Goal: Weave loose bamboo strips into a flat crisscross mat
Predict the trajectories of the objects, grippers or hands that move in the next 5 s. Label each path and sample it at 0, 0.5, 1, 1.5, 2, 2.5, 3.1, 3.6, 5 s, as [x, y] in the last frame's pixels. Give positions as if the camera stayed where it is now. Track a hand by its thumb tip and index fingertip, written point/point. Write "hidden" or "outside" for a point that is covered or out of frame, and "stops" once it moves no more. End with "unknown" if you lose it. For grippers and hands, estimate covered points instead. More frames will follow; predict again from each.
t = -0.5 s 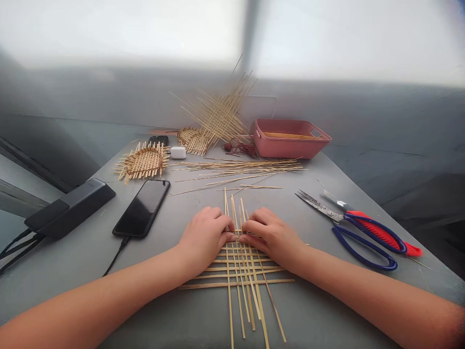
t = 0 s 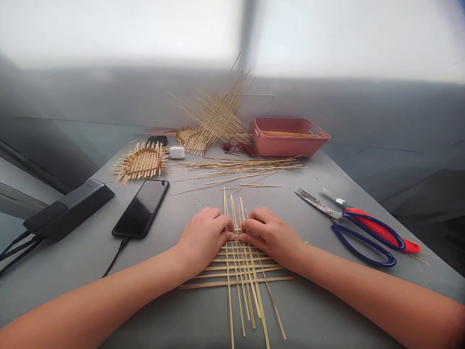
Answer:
crisscross bamboo mat in progress: [240, 259] [240, 258] [239, 259] [241, 260] [243, 258] [242, 258] [238, 249] stops
left hand: [230, 232]/[229, 233] [227, 247]/[228, 234] [226, 247]/[226, 235] [234, 260]/[230, 235] [231, 225]/[220, 204] [231, 209]/[219, 203] [228, 206]/[218, 202] stops
right hand: [240, 234]/[245, 235] [241, 235]/[244, 234] [239, 236]/[245, 236] [244, 231]/[245, 233] [265, 197]/[263, 198] [277, 166]/[272, 166] [260, 167]/[255, 168] [263, 166]/[257, 169] [264, 166]/[260, 169]

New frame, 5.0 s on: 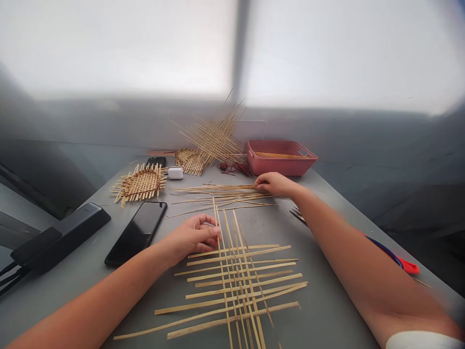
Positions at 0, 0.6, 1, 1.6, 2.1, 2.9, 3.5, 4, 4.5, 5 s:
right hand: [258, 187]/[255, 189] [258, 182]/[253, 183] [254, 187]/[256, 188] [258, 181]/[251, 182] [255, 189]/[253, 191] [252, 192]/[249, 195] [252, 193]/[250, 197] [257, 195]/[253, 199] [257, 181]/[254, 182] [266, 151]/[270, 150]

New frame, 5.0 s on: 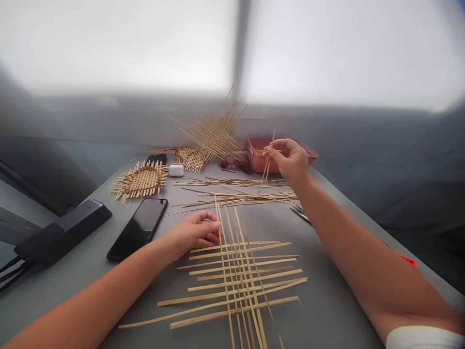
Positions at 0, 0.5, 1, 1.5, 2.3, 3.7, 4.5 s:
crisscross bamboo mat in progress: [238, 270] [240, 272] [234, 276] [230, 277] [229, 280] [229, 283] [233, 285]
thin bamboo strip: [270, 155] [262, 158] [255, 189] [249, 227] [245, 226] [243, 231] [243, 235]
thin bamboo strip: [265, 168] [233, 178] stops
left hand: [225, 223]/[216, 223] [228, 222]/[219, 221] [228, 230]/[226, 229] [228, 226]/[224, 227] [229, 232]/[225, 227] [231, 229]/[229, 228] [231, 232]/[225, 231]
right hand: [268, 148]/[272, 147] [258, 159]/[259, 159] [255, 190]/[250, 193] [255, 228]/[257, 236] [251, 228]/[251, 235] [237, 232]/[238, 237] [245, 238]/[252, 237]

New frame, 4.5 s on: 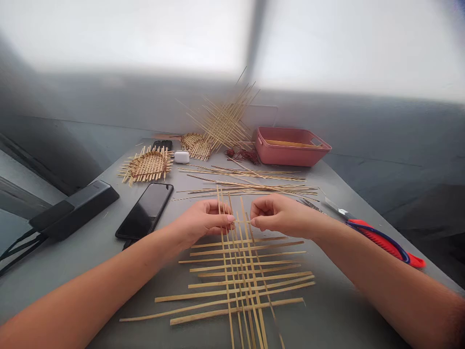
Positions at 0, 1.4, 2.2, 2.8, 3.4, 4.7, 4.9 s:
crisscross bamboo mat in progress: [240, 269] [237, 267] [240, 264] [240, 266] [243, 263] [242, 248] [245, 247]
thin bamboo strip: [251, 222] [247, 220] [248, 219] [247, 220] [246, 219] [246, 212] [244, 211]
left hand: [240, 219]/[233, 217] [238, 215]/[228, 214] [235, 210]/[225, 214] [237, 212]/[229, 215] [235, 209]/[227, 212] [236, 240]/[231, 204] [236, 240]/[231, 205]
right hand: [253, 225]/[260, 225] [250, 223]/[252, 223] [250, 223]/[259, 225] [251, 224]/[256, 226] [258, 223]/[262, 226] [258, 213]/[254, 216] [256, 212]/[249, 214]

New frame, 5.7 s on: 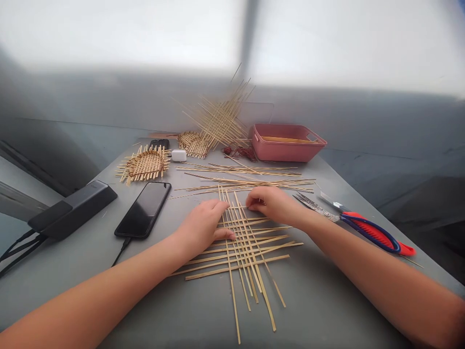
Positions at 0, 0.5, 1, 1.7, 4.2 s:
right hand: [254, 206]/[248, 210] [251, 205]/[246, 208] [254, 205]/[249, 213] [235, 233]/[236, 214] [237, 234]/[243, 222]

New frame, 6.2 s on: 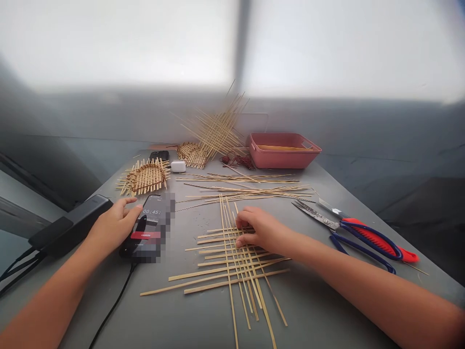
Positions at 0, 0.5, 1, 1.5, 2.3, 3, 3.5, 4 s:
crisscross bamboo mat in progress: [236, 256] [238, 255] [238, 256] [236, 256] [237, 256] [247, 253] [244, 272] [246, 272]
left hand: [141, 205]/[137, 203] [220, 251]/[223, 240] [230, 246]/[231, 228] [226, 243]/[231, 232] [227, 244]/[231, 234] [222, 231]/[222, 227] [234, 229]/[226, 232] [234, 228]/[224, 233]
right hand: [235, 247]/[242, 233] [237, 247]/[239, 232] [233, 241]/[229, 227] [231, 237]/[229, 232] [232, 236]/[234, 239] [251, 223]/[257, 230] [245, 236]/[252, 243] [246, 233]/[253, 241]

